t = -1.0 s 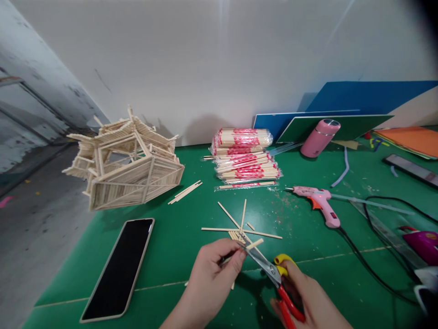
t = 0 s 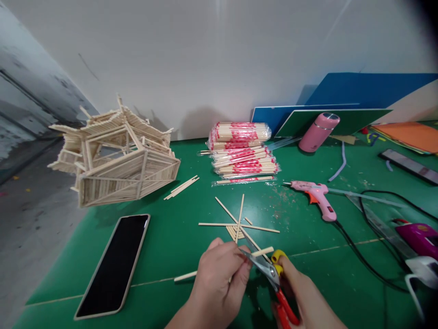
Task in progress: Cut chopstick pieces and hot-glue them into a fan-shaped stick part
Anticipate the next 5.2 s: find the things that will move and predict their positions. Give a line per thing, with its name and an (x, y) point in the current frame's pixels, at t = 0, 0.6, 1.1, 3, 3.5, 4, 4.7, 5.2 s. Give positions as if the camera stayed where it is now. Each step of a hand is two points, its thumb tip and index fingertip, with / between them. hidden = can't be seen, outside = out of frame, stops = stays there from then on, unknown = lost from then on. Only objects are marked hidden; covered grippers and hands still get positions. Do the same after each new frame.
long wooden chopstick: (224, 264) (222, 267) (221, 269) (220, 271) (218, 271) (217, 271) (242, 262) (221, 266)
left hand: (246, 259)/(253, 274) (243, 258)/(251, 269) (244, 263)/(254, 272) (251, 261)/(256, 276) (248, 260)/(253, 273) (248, 256)/(254, 274) (256, 262)/(261, 283) (247, 259)/(253, 276)
right hand: (274, 309)/(265, 266) (270, 302)/(260, 265) (269, 311)/(266, 253) unknown

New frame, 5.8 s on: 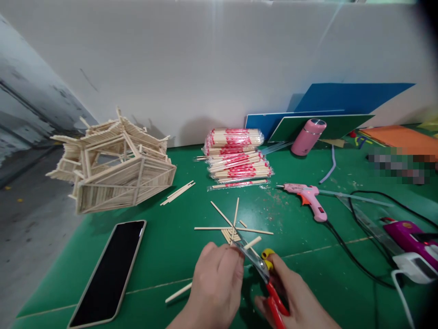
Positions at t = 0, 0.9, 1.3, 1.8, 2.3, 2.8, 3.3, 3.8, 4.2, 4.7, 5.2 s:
long wooden chopstick: (214, 270) (233, 266) (215, 272) (213, 270) (213, 266) (217, 270) (227, 266) (214, 270) (227, 263) (230, 267) (221, 270)
left hand: (236, 259)/(243, 272) (247, 263)/(247, 278) (238, 261)/(245, 271) (237, 261)/(243, 273) (236, 255)/(242, 270) (241, 257)/(249, 268) (248, 257)/(248, 269) (237, 255)/(242, 269) (243, 255)/(253, 270) (248, 262)/(246, 278) (248, 252)/(255, 267)
right hand: (259, 300)/(255, 265) (264, 306)/(257, 262) (263, 302)/(258, 266) (261, 303)/(257, 266) (259, 295)/(255, 263) (263, 302)/(258, 251) (262, 304)/(257, 261) (260, 295)/(255, 257) (263, 305)/(259, 251) (267, 307)/(262, 252) (269, 294)/(264, 273)

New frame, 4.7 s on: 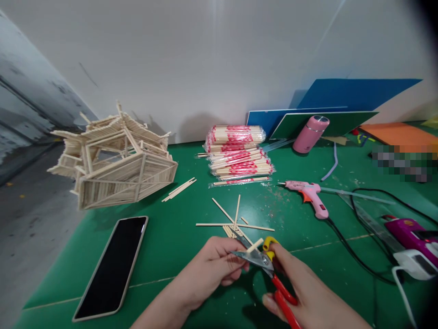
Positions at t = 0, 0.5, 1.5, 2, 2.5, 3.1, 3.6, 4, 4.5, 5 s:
long wooden chopstick: (233, 262) (223, 265) (228, 269) (218, 270) (229, 267) (233, 268) (218, 264) (228, 265) (236, 270) (228, 263)
left hand: (251, 257)/(248, 273) (250, 248)/(257, 263) (253, 255)/(262, 268) (245, 255)/(256, 266) (243, 256)/(256, 270) (253, 258)/(247, 274) (244, 253)/(250, 267) (246, 252)/(257, 269) (255, 262)/(250, 278) (251, 249)/(253, 266)
right hand: (268, 302)/(263, 248) (270, 289)/(266, 269) (279, 300)/(274, 252) (268, 305)/(264, 253) (280, 316)/(267, 249) (274, 305)/(262, 266) (266, 299)/(262, 253) (271, 305)/(265, 247) (276, 306)/(264, 263) (273, 291)/(266, 269)

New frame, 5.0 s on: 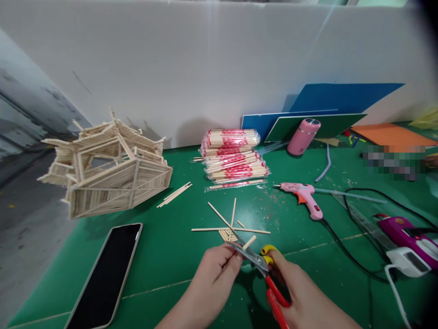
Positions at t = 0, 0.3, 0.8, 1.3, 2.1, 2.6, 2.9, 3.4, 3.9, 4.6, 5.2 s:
red and yellow handled scissors: (265, 269) (262, 259) (256, 254) (250, 252) (292, 229) (298, 230) stops
long wooden chopstick: (222, 269) (216, 265) (208, 254) (206, 252) (199, 247) (207, 268) (197, 268) (184, 264) (179, 261) (178, 258) (178, 257)
short cut chopstick piece: hidden hidden hidden hidden hidden hidden hidden (242, 227) (261, 224) (256, 230) (236, 240)
left hand: (245, 253)/(248, 271) (240, 247)/(246, 260) (227, 238)/(230, 255) (220, 236)/(225, 252) (218, 234)/(221, 245) (240, 255)/(242, 272) (232, 258)/(236, 267) (228, 242)/(231, 248) (219, 229)/(225, 227) (210, 251)/(213, 245) (228, 244)/(232, 243)
right hand: (269, 296)/(261, 274) (265, 294)/(258, 254) (269, 305)/(258, 249) (265, 312)/(258, 242) (297, 245)/(304, 225) (270, 258)/(256, 240) (250, 255)/(242, 256) (251, 235)/(247, 242) (262, 224)/(254, 221) (258, 235)/(257, 233) (247, 241)/(240, 240)

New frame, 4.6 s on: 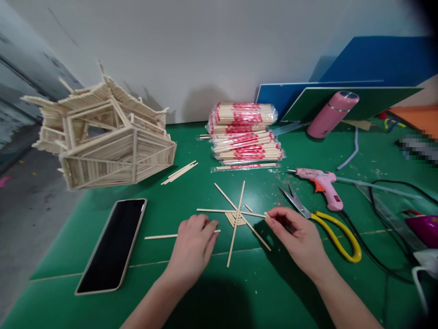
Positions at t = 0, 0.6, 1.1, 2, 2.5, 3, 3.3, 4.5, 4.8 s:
short cut chopstick piece: (267, 216) (243, 224) stops
left hand: (215, 232)/(218, 226) (235, 227)/(239, 227) (235, 232)/(235, 229) (233, 229)/(234, 230) (234, 229)/(235, 233) (235, 229)/(235, 233) (234, 229)/(235, 233) (242, 222)/(246, 221) (239, 223)/(242, 219)
right hand: (270, 222)/(268, 219) (256, 227)/(248, 224) (250, 230)/(242, 227) (249, 229)/(243, 217) (248, 226)/(244, 222) (250, 226)/(244, 224) (248, 225)/(244, 224) (253, 226)/(245, 217) (253, 226)/(245, 217)

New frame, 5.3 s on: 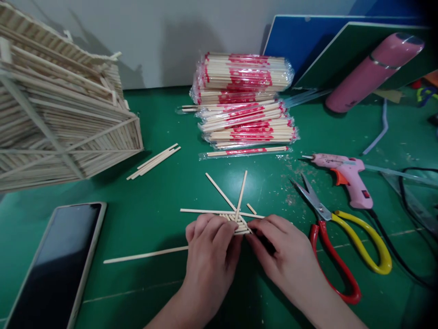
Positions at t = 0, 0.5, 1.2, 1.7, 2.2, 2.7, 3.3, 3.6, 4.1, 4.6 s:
red and yellow handled scissors: (329, 220) (329, 220) (329, 220) (331, 222) (325, 218) (313, 240) (294, 277) (288, 282) (291, 283) (311, 289)
short cut chopstick piece: (240, 233) (240, 233) (244, 238) (249, 240) (253, 273) (258, 285) (254, 298) (258, 299) (253, 280) (247, 285)
left hand: (237, 233)/(242, 232) (234, 234)/(240, 231) (237, 243)/(242, 249) (237, 239)/(242, 242) (244, 272)/(246, 281) (269, 288)/(254, 292) (265, 308)/(256, 287) (272, 319)/(256, 293) (262, 290)/(258, 278) (243, 268)/(238, 272)
right hand: (253, 236)/(248, 233) (252, 236)/(248, 235) (260, 242)/(251, 230) (343, 237)/(342, 223) (356, 241)/(350, 228) unknown

